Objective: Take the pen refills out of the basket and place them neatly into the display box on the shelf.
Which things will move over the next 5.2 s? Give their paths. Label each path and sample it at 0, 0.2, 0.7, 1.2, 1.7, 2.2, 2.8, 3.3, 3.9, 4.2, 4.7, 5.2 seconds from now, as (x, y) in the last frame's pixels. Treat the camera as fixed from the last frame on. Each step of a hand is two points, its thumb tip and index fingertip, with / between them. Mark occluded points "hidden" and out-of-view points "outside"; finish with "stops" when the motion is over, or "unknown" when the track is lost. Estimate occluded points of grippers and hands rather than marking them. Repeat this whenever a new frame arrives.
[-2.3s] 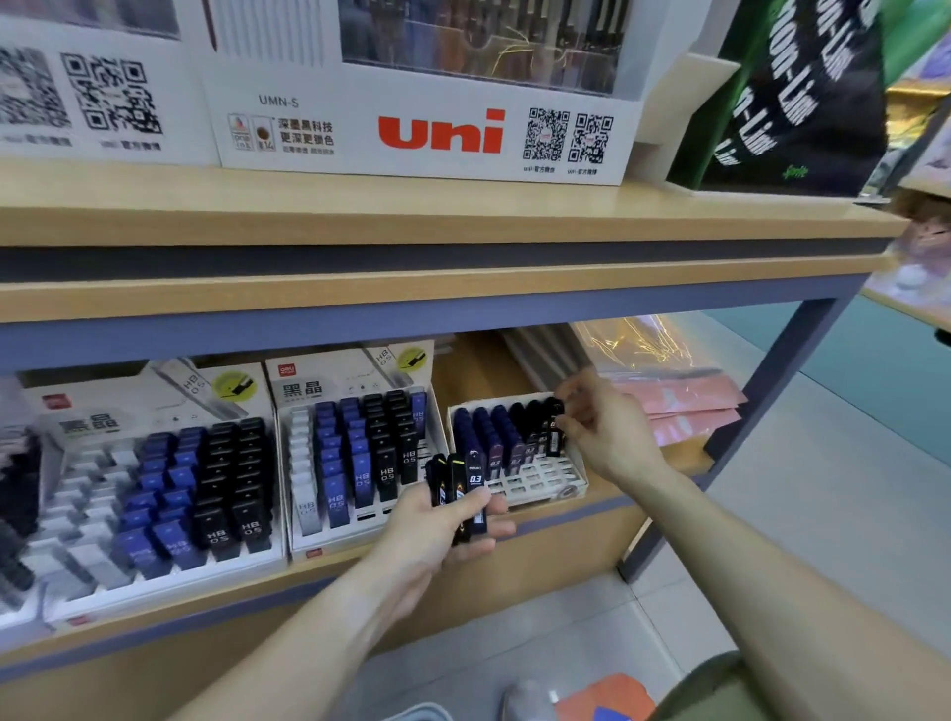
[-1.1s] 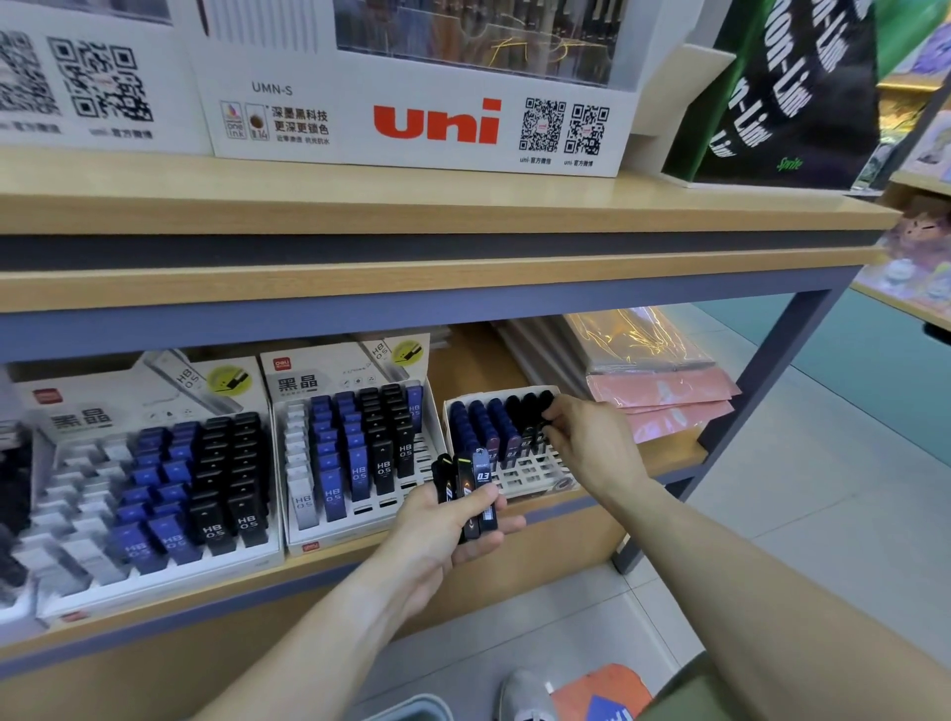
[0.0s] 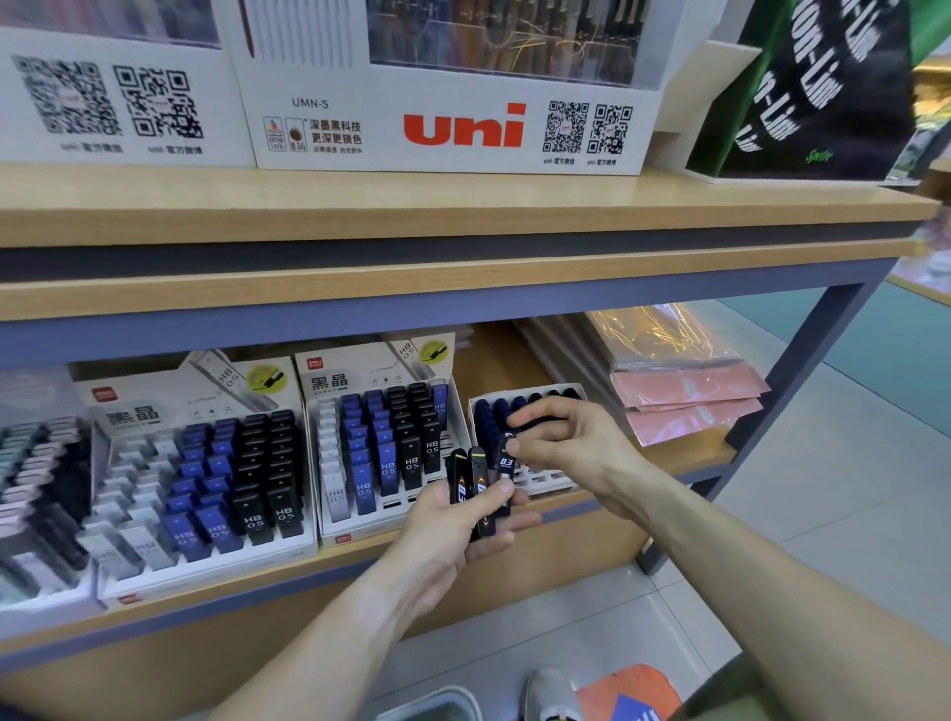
bunch of black refill cases: (470, 485) (471, 485) (489, 473) (489, 476) (488, 491) (472, 502) (467, 493) (466, 481) (480, 491) (483, 489) (477, 502) (472, 498)
black refill case: (505, 468) (514, 464) (594, 424) (584, 430) (587, 428) hidden hidden hidden hidden hidden hidden hidden
black refill case: hidden hidden hidden hidden hidden (496, 503) (509, 485) (587, 424) (557, 443) (563, 440) (556, 444) hidden
left hand: (514, 479)/(518, 483) (513, 478)/(516, 476) (534, 469)/(514, 484) (525, 471)/(516, 482) (523, 478)/(528, 490) (524, 497)/(528, 497) (504, 477)/(510, 474) (497, 464)/(497, 487) (498, 474)/(496, 482) (506, 470)/(515, 481) (501, 474)/(508, 496) (515, 478)/(516, 486)
right hand: (510, 447)/(513, 426) (526, 447)/(528, 426) (608, 419)/(602, 410) (601, 424)/(589, 415) (613, 429)/(596, 411) (486, 481)/(505, 471) (519, 463)/(518, 442) (602, 414)/(600, 401) (567, 439)/(556, 428) (575, 433)/(566, 426) (565, 432)/(554, 427) (496, 456)/(512, 454)

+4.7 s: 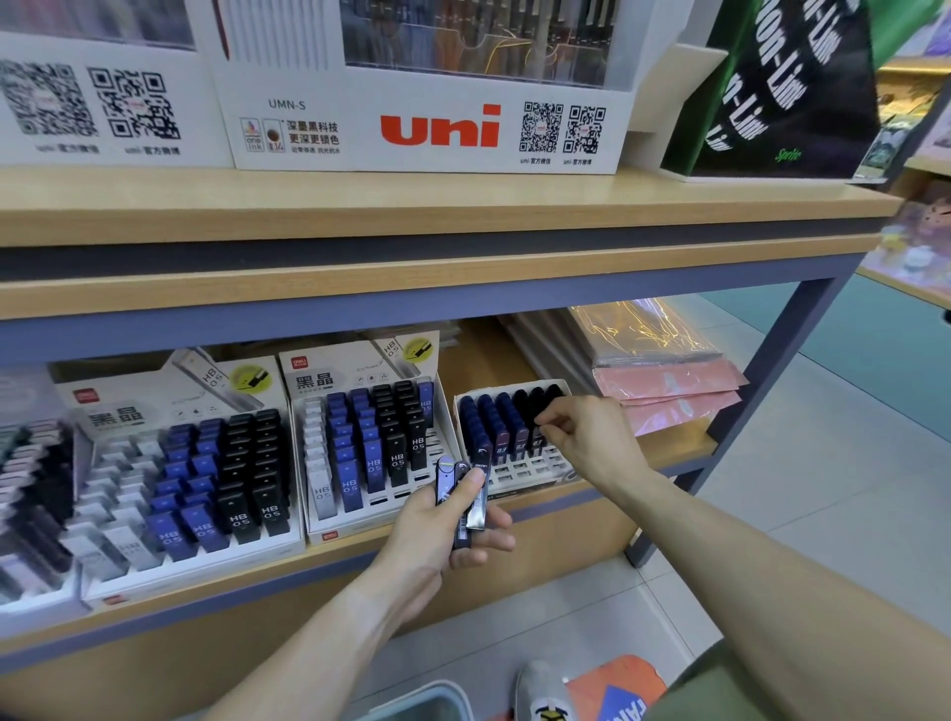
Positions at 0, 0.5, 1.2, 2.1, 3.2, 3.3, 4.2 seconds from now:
black refill case: hidden (486, 496) (546, 429) (556, 430) hidden hidden hidden
black refill case: hidden hidden hidden (486, 499) (499, 500) (502, 492) (574, 429)
left hand: (484, 469)/(492, 490) (497, 472)/(499, 480) (484, 463)/(498, 487) (487, 491)/(507, 492) (500, 491)/(520, 489) (501, 489)/(520, 490) (485, 498)/(507, 494)
right hand: (549, 427)/(538, 423) (479, 450)/(496, 449) (559, 416)/(559, 399) (574, 431)/(564, 423) (509, 467)/(502, 453) (516, 459)/(509, 446) (587, 419)/(572, 412)

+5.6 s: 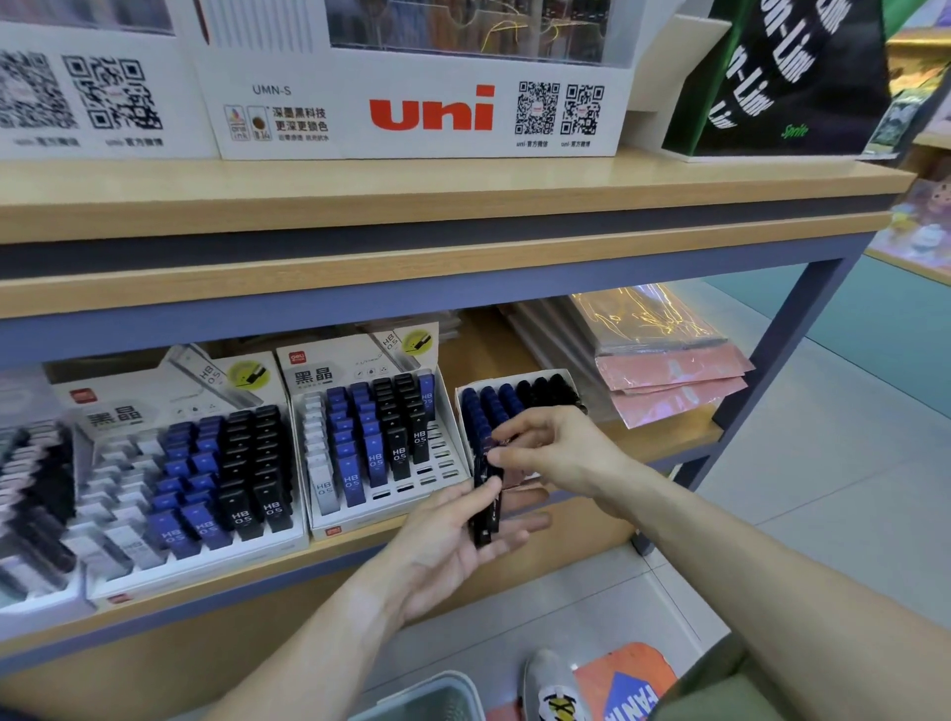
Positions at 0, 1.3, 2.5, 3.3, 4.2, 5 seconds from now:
black refill case: (493, 494) (573, 416) (560, 417) hidden hidden hidden
black refill case: hidden (466, 507) (495, 491) (549, 440) (568, 430) hidden
left hand: (503, 478)/(526, 476) (484, 478)/(509, 487) (494, 481)/(512, 482) (507, 464)/(517, 453) (504, 488)/(514, 459) (394, 650)/(405, 638)
right hand: (488, 453)/(495, 444) (583, 408)/(579, 395) (569, 423)/(562, 404) (554, 415)/(557, 403) (577, 426)/(571, 419) (457, 657)/(449, 635)

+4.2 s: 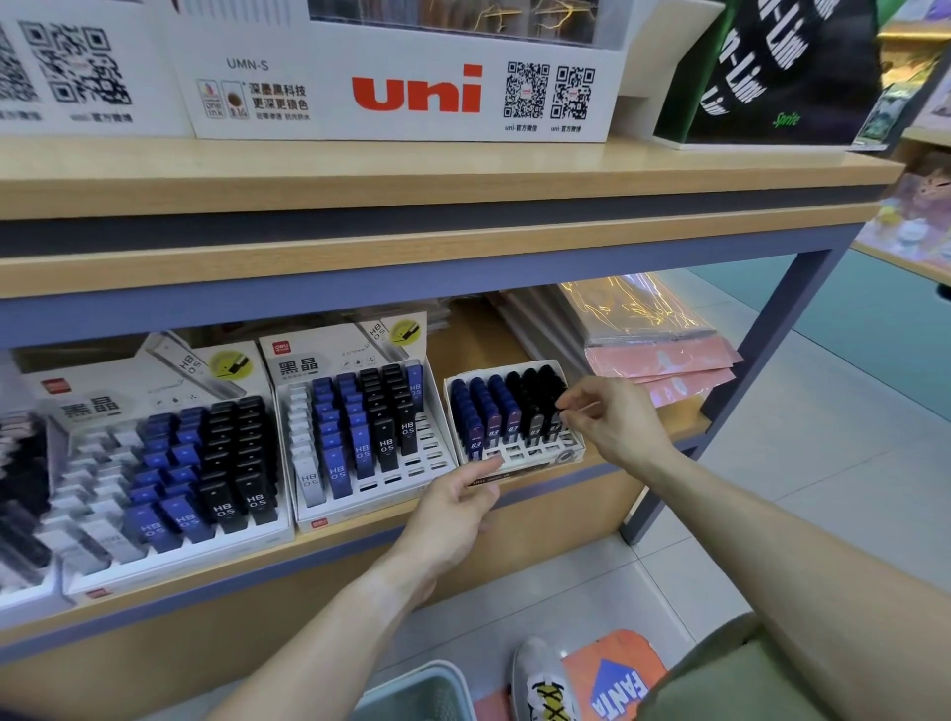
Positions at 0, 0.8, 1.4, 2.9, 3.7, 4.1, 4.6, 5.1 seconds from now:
blue HB refill case: hidden hidden hidden hidden outside outside (352, 517) (358, 433)
left hand: (493, 479)/(503, 450) (382, 642)/(392, 630) outside outside outside (343, 712)/(355, 706) (265, 447)/(317, 504) (345, 462)/(331, 478)
right hand: (566, 417)/(560, 410) (444, 648)/(437, 626) outside outside outside outside (331, 505)/(327, 493) (362, 435)/(345, 450)

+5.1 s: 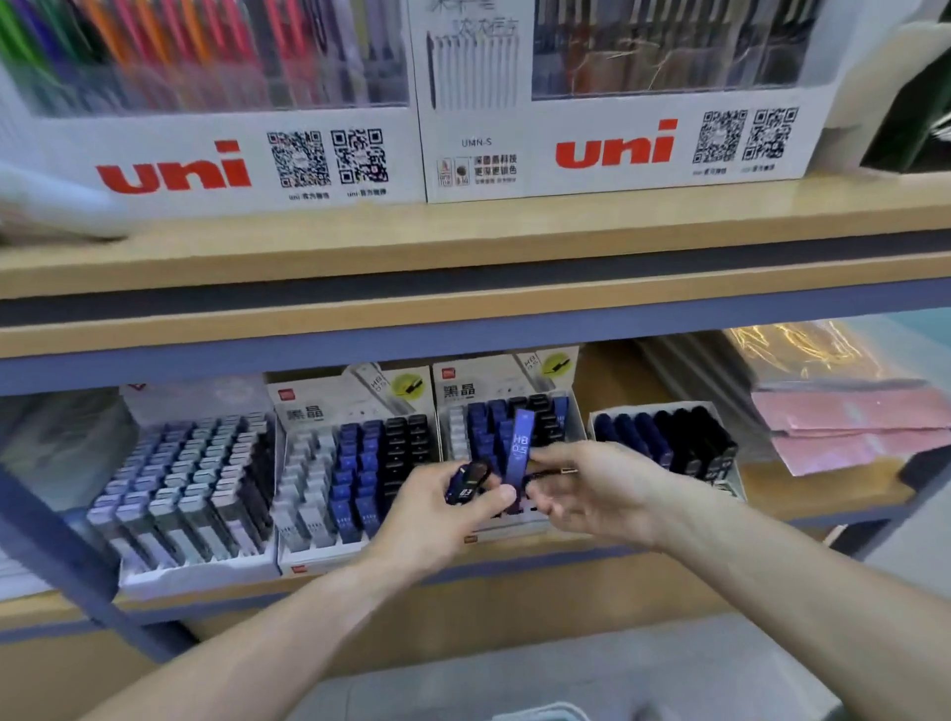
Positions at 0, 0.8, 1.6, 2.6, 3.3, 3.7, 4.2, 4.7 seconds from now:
blue HB refill case: (519, 458) (526, 460) (514, 470) (519, 485) stops
black refill case: hidden hidden (494, 513) (617, 441) (730, 464) stops
dark blue refill case: hidden hidden (472, 514) (507, 529) (643, 498) (658, 507) stops
left hand: (510, 485)/(496, 497) (482, 496)/(501, 498) (495, 505)/(502, 501) (514, 509)/(543, 522) (645, 483)/(660, 478) (660, 497)/(673, 489) stops
right hand: (526, 461)/(509, 473) (535, 455)/(527, 427) (523, 471)/(509, 440) (626, 422)/(634, 406) (742, 464)/(731, 449) (748, 472)/(738, 456) stops

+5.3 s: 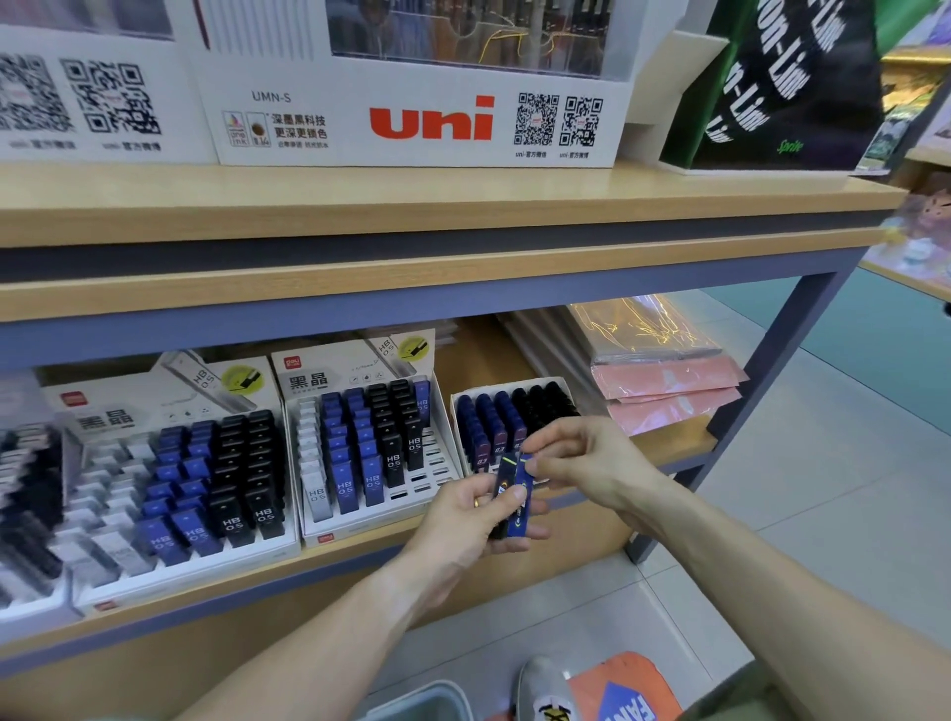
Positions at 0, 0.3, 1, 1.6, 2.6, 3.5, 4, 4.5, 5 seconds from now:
dark blue refill case: (519, 497) (512, 491) (508, 483) (512, 447) (508, 450) (503, 436) hidden hidden hidden
black refill case: (501, 494) (493, 492) (487, 489) (461, 496) (485, 491) (485, 481) (500, 458) (533, 430) (566, 442)
left hand: (523, 485)/(535, 479) (510, 495)/(526, 485) (498, 481)/(517, 476) (461, 495)/(481, 485) (486, 492)/(485, 442) (489, 482)/(487, 441) (499, 464)/(521, 462) (487, 466)/(505, 451) (496, 508)/(520, 474)
right hand: (532, 469)/(530, 453) (524, 468)/(521, 447) (514, 455)/(521, 444) (527, 441)/(523, 430) (513, 444)/(508, 438) (512, 433)/(507, 411) (515, 437)/(510, 409) (542, 417)/(544, 399) (575, 437)/(571, 424)

